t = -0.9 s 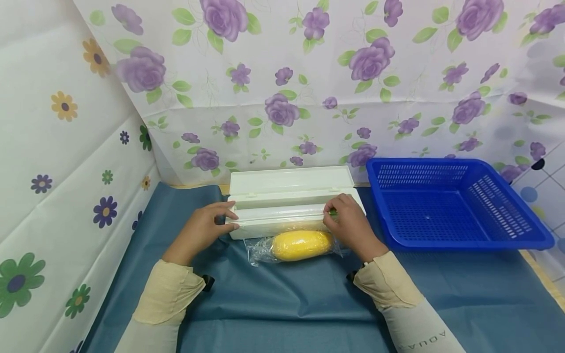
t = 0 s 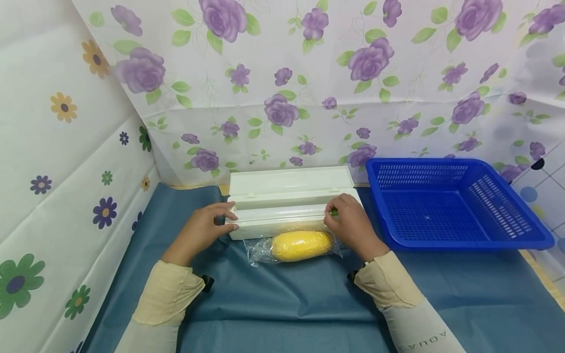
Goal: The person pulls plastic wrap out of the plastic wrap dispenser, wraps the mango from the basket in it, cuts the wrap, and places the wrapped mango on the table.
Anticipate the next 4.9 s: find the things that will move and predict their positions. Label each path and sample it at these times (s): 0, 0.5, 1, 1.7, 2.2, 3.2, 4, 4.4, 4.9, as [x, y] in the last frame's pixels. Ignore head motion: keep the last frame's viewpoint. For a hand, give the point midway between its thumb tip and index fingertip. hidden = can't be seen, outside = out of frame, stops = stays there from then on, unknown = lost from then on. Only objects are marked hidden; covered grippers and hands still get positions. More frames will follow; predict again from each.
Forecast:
right hand: [324, 212] [325, 212] [326, 212] [328, 212] [331, 212] [334, 212] [337, 212] stops

